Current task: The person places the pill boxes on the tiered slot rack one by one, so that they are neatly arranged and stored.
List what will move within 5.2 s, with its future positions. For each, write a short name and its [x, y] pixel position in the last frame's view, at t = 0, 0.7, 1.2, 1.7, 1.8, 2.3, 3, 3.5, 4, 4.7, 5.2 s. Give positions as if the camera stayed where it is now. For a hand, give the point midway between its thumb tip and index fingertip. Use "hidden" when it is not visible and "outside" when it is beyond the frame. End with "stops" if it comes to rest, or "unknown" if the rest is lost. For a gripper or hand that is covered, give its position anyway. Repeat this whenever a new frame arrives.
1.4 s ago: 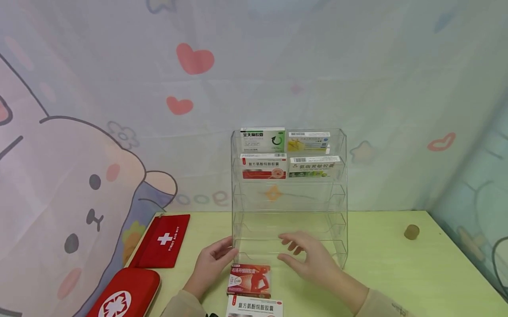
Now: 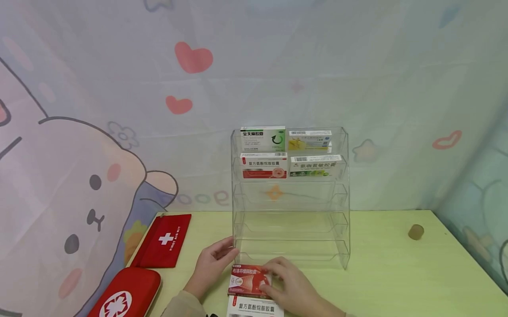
red pill box: [250, 281] [252, 285] [254, 282] [259, 272] [261, 268] [271, 245] [277, 198] [275, 189] [266, 194] [262, 196] [261, 195]
right hand: [257, 270] [259, 274] [262, 267] [268, 264] [271, 261] [281, 240] [287, 199] [285, 191] [274, 191] [270, 192] [276, 191]

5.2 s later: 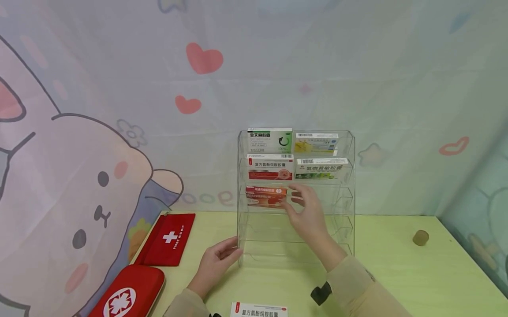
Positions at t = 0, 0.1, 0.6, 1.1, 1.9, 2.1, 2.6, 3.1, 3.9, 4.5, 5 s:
white pill box with red stripe: [259, 313] [259, 313] [259, 313] [259, 313] [259, 313] [259, 313] [259, 312] [258, 312] [266, 308] [284, 292] [305, 242]
right hand: [281, 193] [282, 194] [278, 220] [265, 252] [261, 284] [262, 292] [262, 302] [262, 302] [268, 293] [284, 270] [306, 230]

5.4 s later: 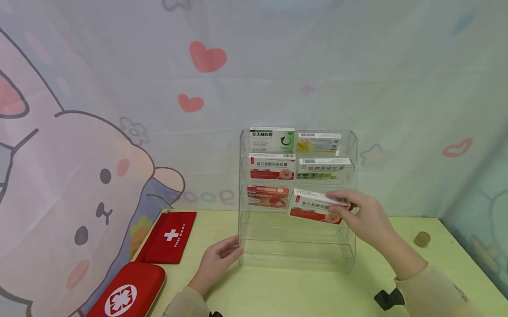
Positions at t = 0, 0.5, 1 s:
white pill box with red stripe: [318, 207] [325, 181] [323, 187]
right hand: [320, 200] [327, 177] [323, 183]

